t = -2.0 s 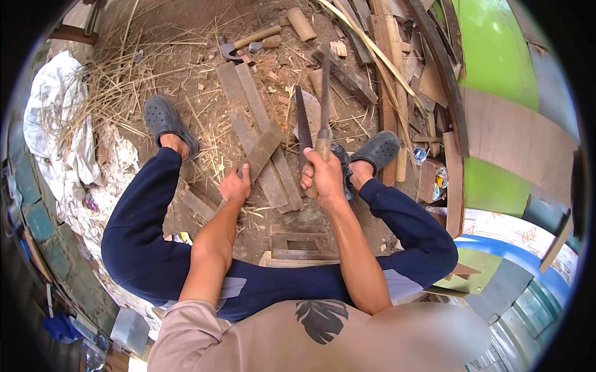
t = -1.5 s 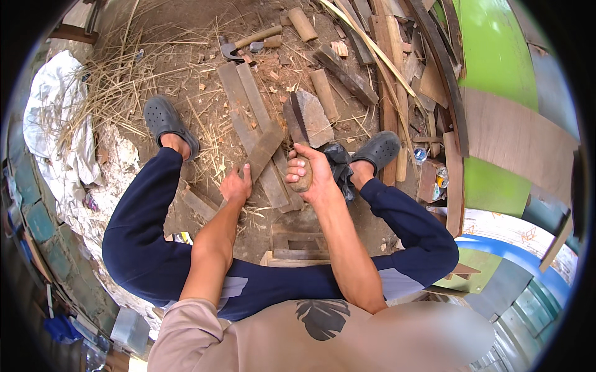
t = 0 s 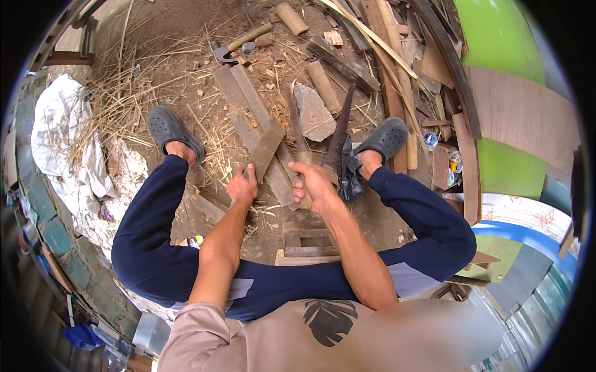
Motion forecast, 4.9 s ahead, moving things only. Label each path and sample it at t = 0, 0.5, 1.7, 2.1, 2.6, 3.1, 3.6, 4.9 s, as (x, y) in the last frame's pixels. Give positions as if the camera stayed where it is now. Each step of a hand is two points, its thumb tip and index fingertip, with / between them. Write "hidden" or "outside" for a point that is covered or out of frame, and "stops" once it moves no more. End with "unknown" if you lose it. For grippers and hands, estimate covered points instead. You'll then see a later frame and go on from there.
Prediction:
machete with wooden handle: (301, 144) (292, 146) (308, 141) (298, 152) (375, 175) (352, 167) (327, 162) (311, 109)
long brown wooden plank: (258, 163) (258, 162) (257, 160) (255, 160) (257, 170) (264, 173) (256, 160) (260, 167)
left hand: (251, 165)/(240, 169) (251, 165)/(240, 169) (252, 163)/(240, 166) (252, 161)/(239, 165) (288, 132)/(271, 109) (297, 150)/(281, 136) (269, 165)/(244, 158) (270, 168)/(247, 165)
right hand: (292, 161)/(296, 168) (289, 163)/(296, 172) (311, 152)/(308, 167) (292, 161)/(295, 172) (364, 208)/(357, 207) (342, 199)/(339, 203) (325, 196)/(333, 190) (309, 163)/(315, 169)

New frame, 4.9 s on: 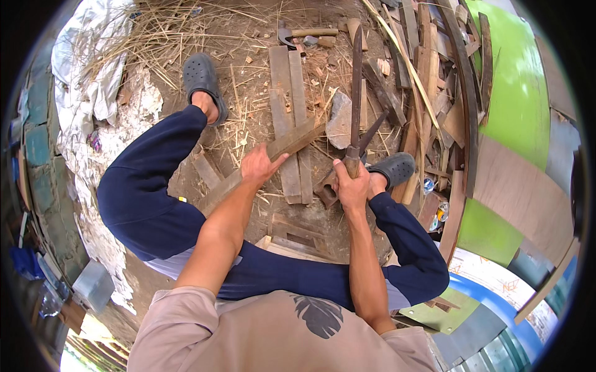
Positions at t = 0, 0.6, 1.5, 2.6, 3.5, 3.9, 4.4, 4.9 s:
machete with wooden handle: (356, 116) (325, 139) (334, 134) (352, 125) (327, 136) (322, 141) stops
right hand: (334, 162)/(337, 170) (318, 170)/(322, 173) (316, 170)/(320, 178) (325, 163)/(326, 171) (313, 164)/(314, 173) (311, 170)/(314, 175) (307, 169)/(309, 174) (310, 173)/(311, 177)

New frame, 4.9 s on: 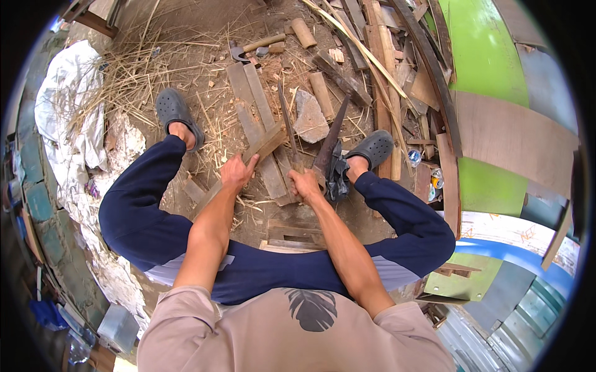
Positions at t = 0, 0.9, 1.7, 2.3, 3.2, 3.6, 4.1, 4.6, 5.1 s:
machete with wooden handle: (291, 138) (304, 128) (311, 109) (309, 131) (294, 136) (319, 117) (324, 117) (321, 122) (304, 140)
right hand: (288, 173)/(290, 177) (292, 164)/(294, 170) (295, 156)/(298, 163) (300, 158)/(303, 165) (289, 172)/(291, 177) (292, 161)/(295, 168) (297, 157)/(300, 165) (294, 162)/(297, 167) (288, 168)/(291, 174)

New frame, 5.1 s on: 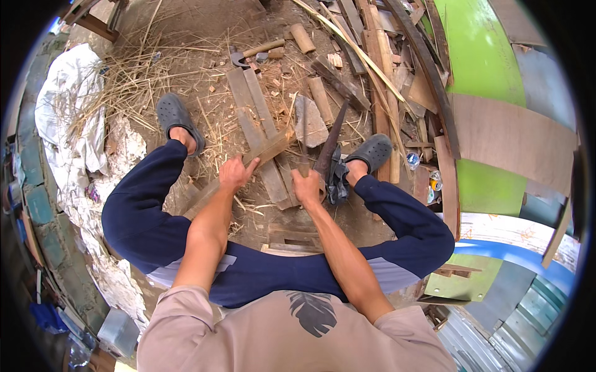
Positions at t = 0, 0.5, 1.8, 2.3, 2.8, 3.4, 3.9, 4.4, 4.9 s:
machete with wooden handle: (304, 144) (299, 147) (319, 117) (319, 131) (291, 147) (364, 157) (360, 164) (319, 160) (306, 132)
left hand: (260, 161)/(241, 162) (260, 158)/(242, 158) (257, 160)/(238, 158) (260, 161)/(241, 161) (261, 162)/(240, 158) (277, 159)/(270, 137) (290, 157)/(290, 142) (268, 170)/(248, 152) (265, 151)/(239, 147)
right hand: (289, 172)/(292, 178) (294, 171)/(297, 179) (296, 163)/(298, 170) (296, 168)/(300, 172) (284, 179)/(288, 185) (345, 195)/(345, 203) (339, 190)/(338, 197) (313, 190)/(319, 183) (298, 165)/(302, 171)

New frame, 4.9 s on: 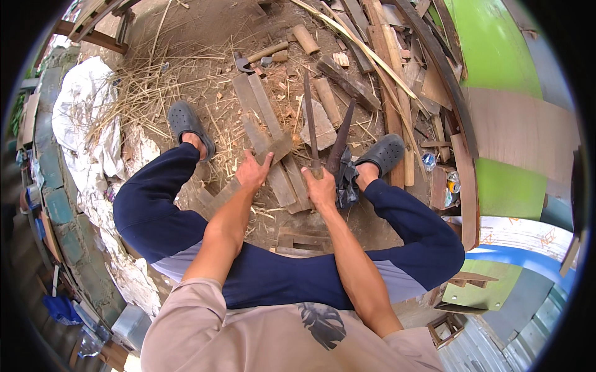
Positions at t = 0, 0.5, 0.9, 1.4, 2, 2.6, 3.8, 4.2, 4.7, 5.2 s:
machete with wooden handle: (312, 135) (299, 145) (306, 147) (300, 151) (337, 135) (306, 146) (319, 130) (321, 130) (305, 154) (306, 153)
right hand: (304, 168)/(309, 174) (299, 183)/(302, 186) (299, 175)/(300, 180) (296, 181)/(297, 186) (309, 167)/(308, 171) (299, 179)/(301, 182) (306, 169)/(309, 173) (305, 170)/(310, 174) (294, 180)/(299, 183) (295, 180)/(301, 185)

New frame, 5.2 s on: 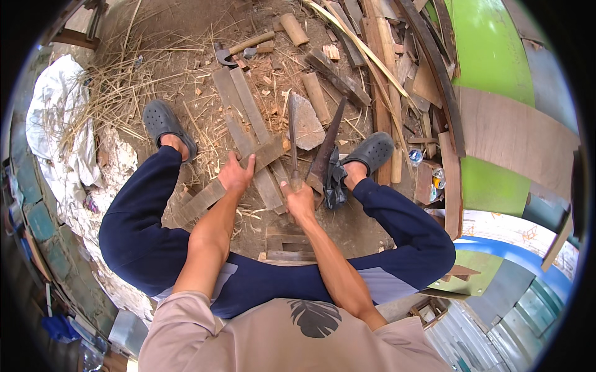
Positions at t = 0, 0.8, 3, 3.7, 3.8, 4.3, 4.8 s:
machete with wooden handle: (293, 153) (303, 143) (288, 160) (346, 179) (343, 181) (338, 179) (320, 164)
left hand: (254, 155)/(237, 160) (252, 155)/(235, 159) (250, 157)/(234, 157) (280, 149)/(280, 132) (279, 148)/(278, 137) (280, 164)/(269, 148) (261, 159)/(233, 144)
right hand: (284, 183)/(288, 186) (291, 179)/(293, 184) (279, 188)/(281, 194) (331, 217)/(332, 213) (329, 216)/(330, 211) (324, 212)/(325, 210) (307, 202)/(307, 207)

